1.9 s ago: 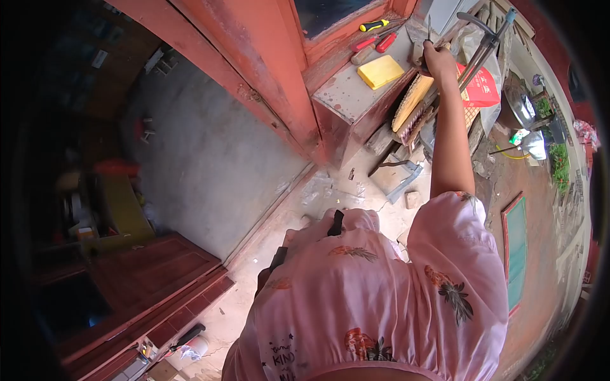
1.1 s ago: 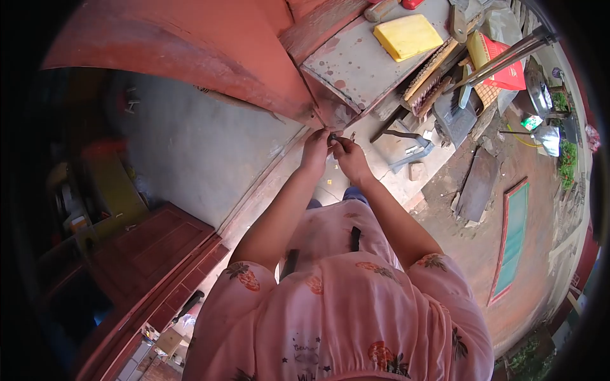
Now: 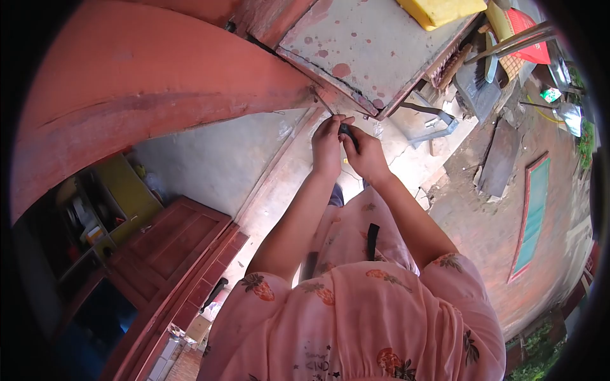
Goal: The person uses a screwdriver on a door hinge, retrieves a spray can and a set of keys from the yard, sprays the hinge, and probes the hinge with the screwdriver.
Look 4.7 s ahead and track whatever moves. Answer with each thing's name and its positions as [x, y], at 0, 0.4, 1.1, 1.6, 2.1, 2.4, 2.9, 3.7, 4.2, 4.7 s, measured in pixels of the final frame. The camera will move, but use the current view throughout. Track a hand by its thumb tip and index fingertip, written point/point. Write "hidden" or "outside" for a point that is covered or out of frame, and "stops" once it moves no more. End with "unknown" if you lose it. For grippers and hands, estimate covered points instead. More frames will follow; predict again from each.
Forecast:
black-handled screwdriver: [340, 125] [339, 125] [343, 122] [342, 125] [346, 127] [347, 126] [310, 136] [297, 116] [310, 129] [291, 124]
left hand: [334, 118]/[344, 117] [336, 118]/[345, 115] [337, 114]/[347, 118] [339, 117]/[346, 117] [337, 119]/[344, 120] [339, 117]/[347, 119] [310, 131]/[315, 133] [299, 117]/[300, 123] [314, 133]/[312, 134] [288, 131]/[291, 132]
right hand: [345, 138]/[344, 129] [350, 126]/[343, 136] [347, 127]/[342, 136] [347, 130]/[341, 135] [347, 131]/[342, 139] [350, 128]/[340, 139] [311, 144]/[300, 152] [291, 126]/[282, 118] [306, 136]/[295, 147] [288, 136]/[275, 137]

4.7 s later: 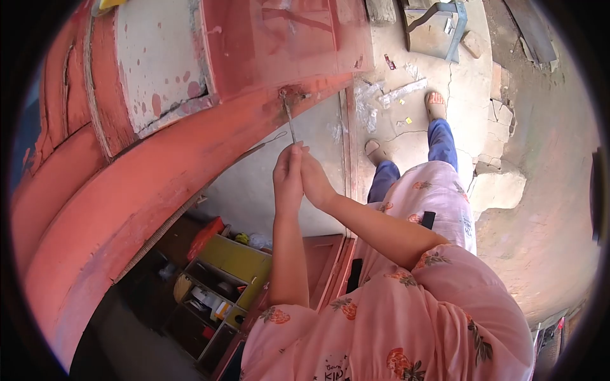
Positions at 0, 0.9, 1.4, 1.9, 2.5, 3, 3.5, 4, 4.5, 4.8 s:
left hand: [293, 148]/[302, 145] [295, 138]/[309, 141] [278, 138]/[297, 133] [279, 140]/[296, 143] [284, 153]/[301, 149] [294, 138]/[318, 139] [278, 156]/[298, 147] [286, 143]/[302, 134] [256, 146]/[282, 133] [268, 141]/[288, 129]
right hand: [297, 153]/[290, 162] [302, 138]/[297, 157] [288, 133]/[281, 149] [289, 137]/[280, 158] [294, 153]/[288, 168] [309, 138]/[304, 155] [298, 148]/[291, 161] [298, 140]/[296, 142] [296, 122]/[284, 138] [289, 122]/[278, 139]

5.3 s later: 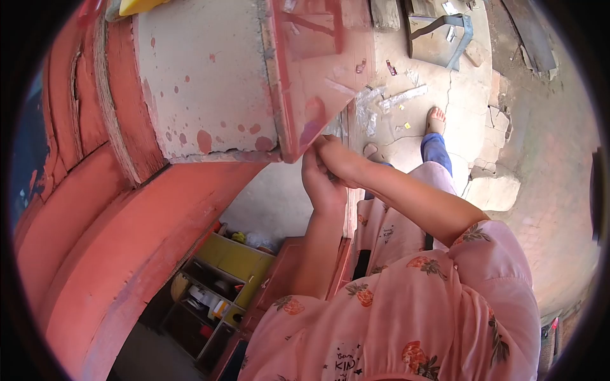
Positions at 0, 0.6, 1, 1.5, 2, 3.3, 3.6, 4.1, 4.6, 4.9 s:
black-handled screwdriver: [322, 157] [305, 166] [329, 162] [303, 151] [331, 157] [313, 142] [330, 139] [382, 149] [386, 135] [364, 119]
left hand: [306, 147]/[319, 137] [296, 149]/[311, 142] [312, 144]/[323, 132] [298, 162]/[311, 153] [326, 167]/[338, 155] [304, 145]/[319, 142] [328, 142]/[341, 140] [324, 101]/[338, 111] [320, 106]/[334, 114] [322, 113]/[335, 120]
right hand: [312, 133]/[310, 151] [301, 139]/[294, 157] [316, 128]/[315, 151] [305, 151]/[301, 170] [334, 155]/[332, 174] [318, 142]/[311, 152] [332, 140]/[329, 151] [385, 151]/[384, 156] [391, 140]/[391, 144] [371, 125]/[370, 123]

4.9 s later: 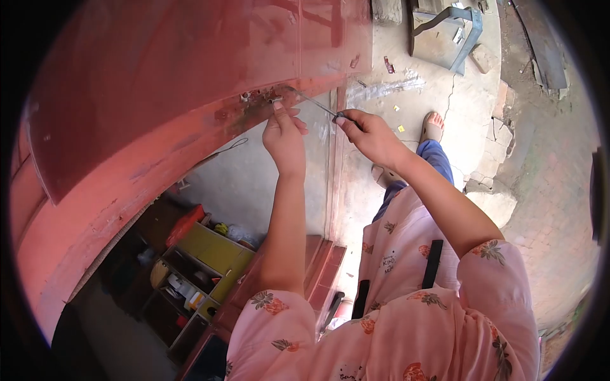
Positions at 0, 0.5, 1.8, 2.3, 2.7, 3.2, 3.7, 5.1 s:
black-handled screwdriver: [333, 114] [320, 105] [307, 112] [332, 165] outside hidden hidden hidden
left hand: [279, 106]/[298, 115] [308, 130]/[321, 123] [291, 107]/[303, 100] [322, 190]/[332, 181] unknown
right hand: [339, 122]/[341, 120] [331, 115]/[330, 100] [323, 120]/[324, 122] [342, 175]/[342, 177] unknown

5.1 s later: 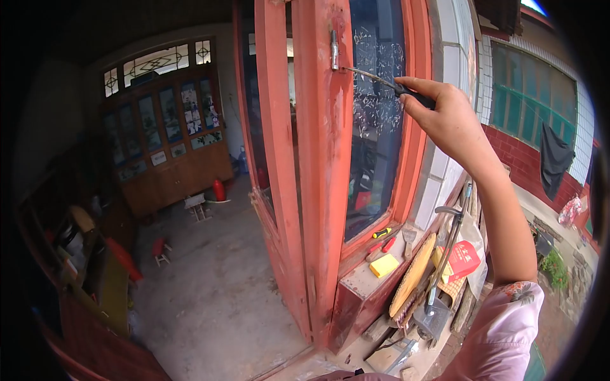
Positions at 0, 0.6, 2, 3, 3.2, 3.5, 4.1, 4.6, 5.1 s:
black-handled screwdriver: [394, 87] [396, 74] [382, 80] [388, 83] [387, 81] [387, 81] [382, 80] [396, 81] [389, 82]
left hand: [274, 370]/[276, 372] [329, 175]/[341, 172] [369, 65]/[387, 79] [371, 68]/[391, 82] [371, 68]/[390, 80] [366, 63]/[387, 76] [367, 67]/[386, 80] [372, 63]/[388, 76] [368, 68]/[387, 78]
right hand: [411, 99]/[407, 83] [401, 73]/[415, 93] [396, 80]/[412, 108] [400, 87]/[413, 117] [401, 85]/[416, 111] [392, 76]/[397, 102] [390, 86]/[411, 106] [407, 73]/[407, 99] [400, 87]/[417, 97]

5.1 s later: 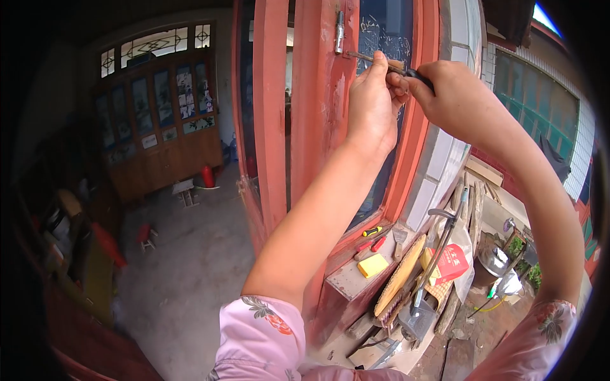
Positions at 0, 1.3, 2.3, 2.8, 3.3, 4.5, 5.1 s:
black-handled screwdriver: [400, 70] outside [163, 254] [115, 233] [94, 237] [122, 238] [131, 255]
small red-topped stool: [146, 235] [146, 235] [146, 235] [146, 235] [146, 235] [143, 230] [129, 253]
left hand: [377, 53]/[398, 67] outside [132, 352]/[136, 355] [110, 261]/[113, 264] [97, 234]/[99, 235] [122, 235]/[124, 236] [130, 252]/[134, 252]
right hand: [412, 77]/[429, 90] outside [162, 255]/[165, 260] [115, 233]/[117, 237] [109, 229]/[111, 233] [139, 226]/[139, 228] [123, 245]/[124, 243]

